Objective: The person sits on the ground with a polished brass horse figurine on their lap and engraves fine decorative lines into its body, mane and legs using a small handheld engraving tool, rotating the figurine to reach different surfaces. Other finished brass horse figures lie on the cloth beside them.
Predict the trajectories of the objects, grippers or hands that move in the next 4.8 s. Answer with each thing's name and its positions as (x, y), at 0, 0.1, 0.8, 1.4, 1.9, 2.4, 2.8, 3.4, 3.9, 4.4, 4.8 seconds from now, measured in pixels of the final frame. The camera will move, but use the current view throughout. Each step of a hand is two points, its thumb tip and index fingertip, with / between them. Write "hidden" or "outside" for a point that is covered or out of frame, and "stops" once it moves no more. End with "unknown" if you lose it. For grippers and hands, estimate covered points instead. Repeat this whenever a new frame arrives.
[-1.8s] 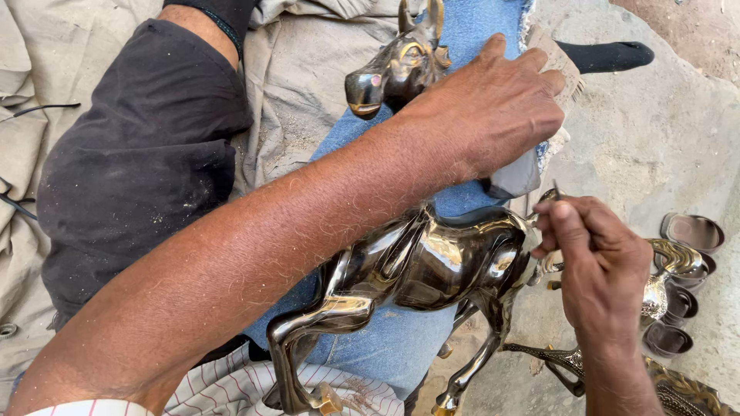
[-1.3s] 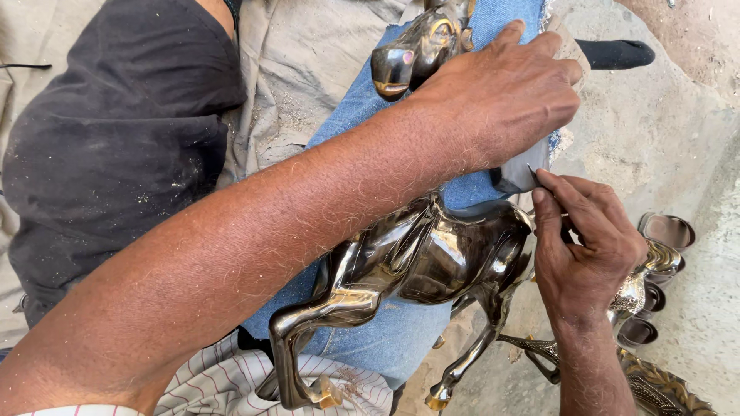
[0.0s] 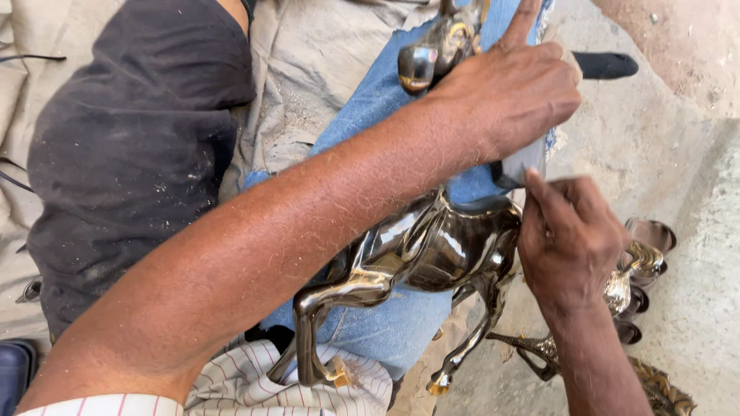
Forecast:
small engraving tool: (543, 214) (543, 214) (575, 205) hidden hidden (567, 211) (561, 211) (547, 167) (534, 333) (512, 322) (575, 327)
gray sharpening stone: (521, 162) (523, 160) (524, 163) (527, 158) (523, 156) (527, 159) (528, 159) (531, 145) outside (139, 161) (109, 180)
left hand: (543, 102)/(535, 122) (541, 102)/(533, 120) (541, 103)/(527, 120) (544, 97)/(534, 117) (542, 92)/(535, 107) (536, 99)/(535, 103) (546, 105)/(536, 114) (547, 97)/(537, 108) (177, 71)/outside (140, 178)/(129, 125) (228, 221)/(226, 203)
right hand: (529, 182)/(526, 169) (530, 179)/(527, 168) (559, 180)/(556, 163) (532, 173)/(528, 161) (533, 162)/(529, 152) (551, 184)/(548, 177) (536, 176)/(541, 166) (539, 153)/(540, 133) (554, 317)/(558, 305) (530, 319)/(529, 295) (568, 314)/(579, 307)

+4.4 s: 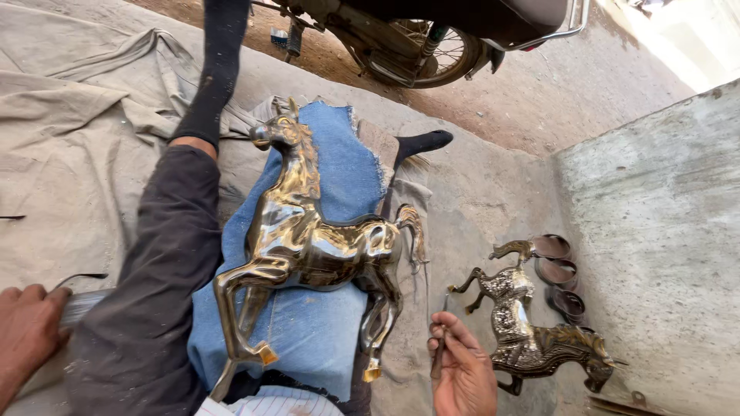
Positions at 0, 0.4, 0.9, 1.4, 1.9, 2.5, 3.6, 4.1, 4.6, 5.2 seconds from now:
polished brass horse figurine: (318, 246) (318, 246) (325, 259) (415, 225) (347, 212) (295, 257) (303, 243) (289, 247) (291, 317) (278, 360)
small engraving tool: (441, 344) (462, 311) (448, 236) (565, 200) hidden hidden (248, 347) hidden hidden (412, 382)
gray sharpening stone: (83, 307) (63, 311) stops
left hand: (82, 326)/(76, 280) (168, 297)/(166, 288) (245, 370)/(250, 388) (314, 365)/(324, 302) (248, 339)/(247, 298) (291, 371)/(292, 344) (198, 202)/(167, 190) (190, 258)/(187, 236) (253, 372)/(223, 337) (273, 320)/(277, 288)
right hand: (451, 334)/(443, 316) (454, 304)/(456, 294) (440, 229)/(445, 235) (562, 179)/(551, 175) (466, 68)/(447, 80) (544, 313)/(539, 287) (235, 341)/(229, 318) (297, 366)/(302, 353) (364, 400)/(352, 389) (399, 379)/(410, 360)

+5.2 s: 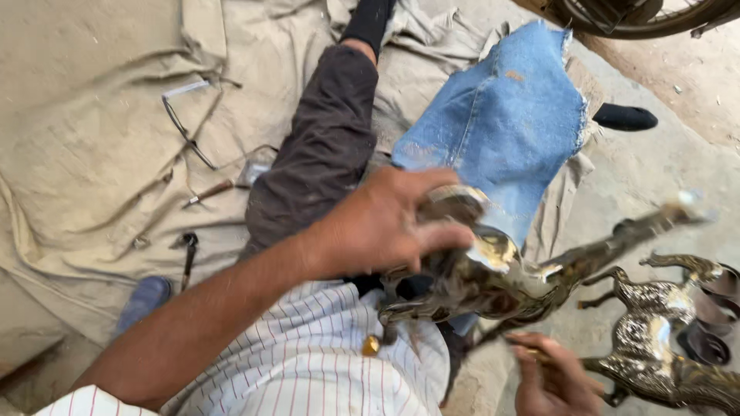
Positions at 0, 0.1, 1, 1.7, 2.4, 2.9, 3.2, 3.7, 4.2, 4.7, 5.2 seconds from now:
polished brass horse figurine: (491, 283) (500, 303) (502, 310) (498, 311) (503, 307) (505, 307) (504, 305) (499, 309) stops
small engraving tool: (534, 352) (567, 357) (580, 336) (582, 332) (568, 359) (570, 346) (559, 346) (545, 378) (566, 358) (586, 316) (587, 326)
left hand: (461, 242)/(461, 213) (480, 284)/(474, 245) (474, 320)/(452, 292) (477, 324)/(460, 289) (491, 303)/(471, 259) (496, 304)/(475, 254) (501, 304)/(481, 254) (505, 304)/(491, 246) (494, 302)/(472, 256) (472, 326)/(454, 287) (471, 323)/(454, 286)
right hand: (518, 344)/(540, 332) (574, 362)/(596, 356) (528, 318)/(551, 304) (534, 312)/(551, 302) (531, 332)/(551, 328) (538, 313)/(557, 316) (534, 327)/(554, 330) (515, 337)/(528, 353) (536, 328)/(553, 330) (532, 294)/(550, 284) (537, 305)/(555, 296)

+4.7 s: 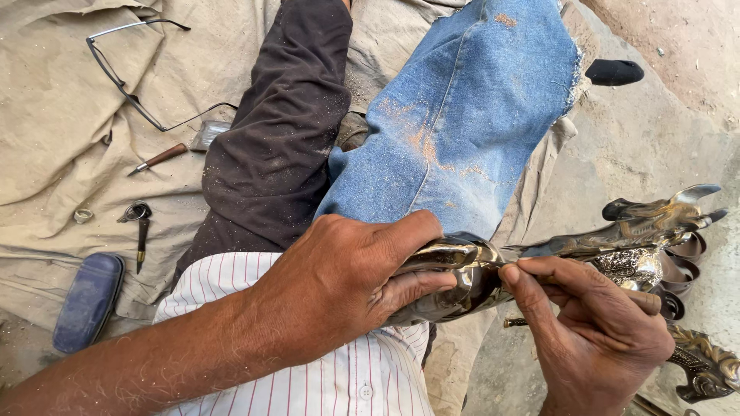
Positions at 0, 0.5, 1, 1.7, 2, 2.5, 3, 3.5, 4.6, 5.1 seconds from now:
polished brass horse figurine: (476, 280) (472, 280) (475, 277) (473, 275) (473, 274) (467, 274) (465, 273) (465, 226) (470, 225) (473, 223)
small engraving tool: (567, 282) (567, 292) (536, 331) (502, 335) (505, 324) (499, 333) (490, 335) (525, 267) (513, 260) (499, 286)
left hand: (447, 296)/(429, 255) (446, 293)/(429, 253) (453, 285)/(437, 244) (450, 275)/(437, 221) (450, 271)/(437, 217) (458, 265)/(438, 205) (452, 266)/(437, 206) (459, 141)/(443, 128) (468, 139)/(451, 116) (470, 140)/(454, 98)
right hand: (512, 260)/(531, 249) (515, 271)/(535, 261) (502, 304)/(518, 307) (491, 318)/(513, 322) (497, 315)/(508, 317) (488, 311)/(502, 321) (476, 311)/(488, 326) (504, 255)/(515, 260) (487, 241)/(497, 250) (479, 263)/(486, 268)

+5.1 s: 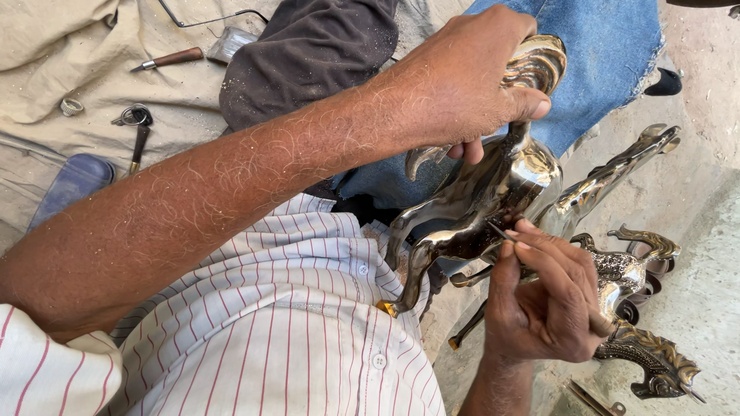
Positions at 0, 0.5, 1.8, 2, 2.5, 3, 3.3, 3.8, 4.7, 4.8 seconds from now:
small engraving tool: (532, 261) (510, 272) (568, 238) (567, 240) (571, 241) (555, 242) (551, 245) (539, 260) (498, 281) (502, 284)
left hand: (545, 103)/(533, 55) (536, 104)/(512, 69) (537, 109)/(516, 77) (536, 110)/(519, 65) (543, 108)/(523, 79) (543, 110)/(524, 78) (543, 108)/(525, 74) (545, 107)/(532, 59) (530, 105)/(509, 79) (522, 102)/(504, 80)
right hand: (514, 235)/(524, 241) (500, 254)/(512, 252) (547, 224)/(563, 230) (545, 214)/(562, 219) (551, 212)/(566, 220) (536, 220)/(551, 233) (531, 222)/(546, 239) (519, 234)/(531, 245) (480, 262)/(488, 271) (495, 270)/(507, 278)

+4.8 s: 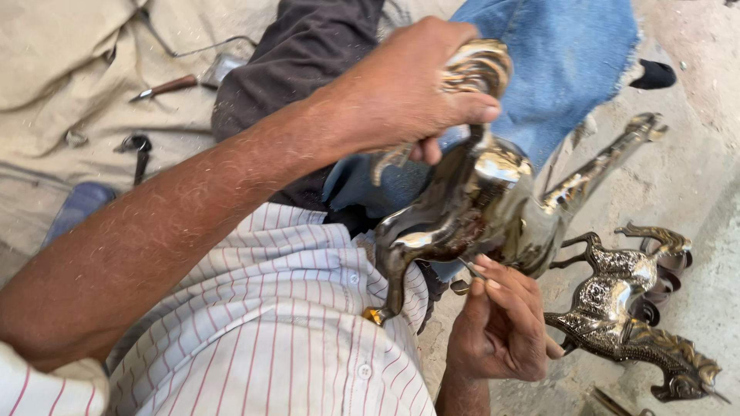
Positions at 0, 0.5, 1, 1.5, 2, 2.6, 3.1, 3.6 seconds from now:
polished brass horse figurine: (495, 202) (483, 199) (474, 170) (466, 165) (538, 112) (501, 108) (530, 106) (549, 119)
small engraving tool: (495, 289) (505, 322) (464, 310) (451, 298) (447, 233) (531, 205) (608, 179) (626, 116)
left hand: (494, 107)/(478, 86) (450, 76)/(437, 63) (433, 7)/outside (357, 140)/(344, 139) outside outside outside outside
right hand: (487, 275)/(499, 282) (495, 300)/(513, 309) (459, 288)/(473, 294) (443, 277)/(457, 286) (430, 223)/(449, 214) (397, 318)/(401, 313) (565, 157)/(585, 147) (590, 106)/(609, 97)

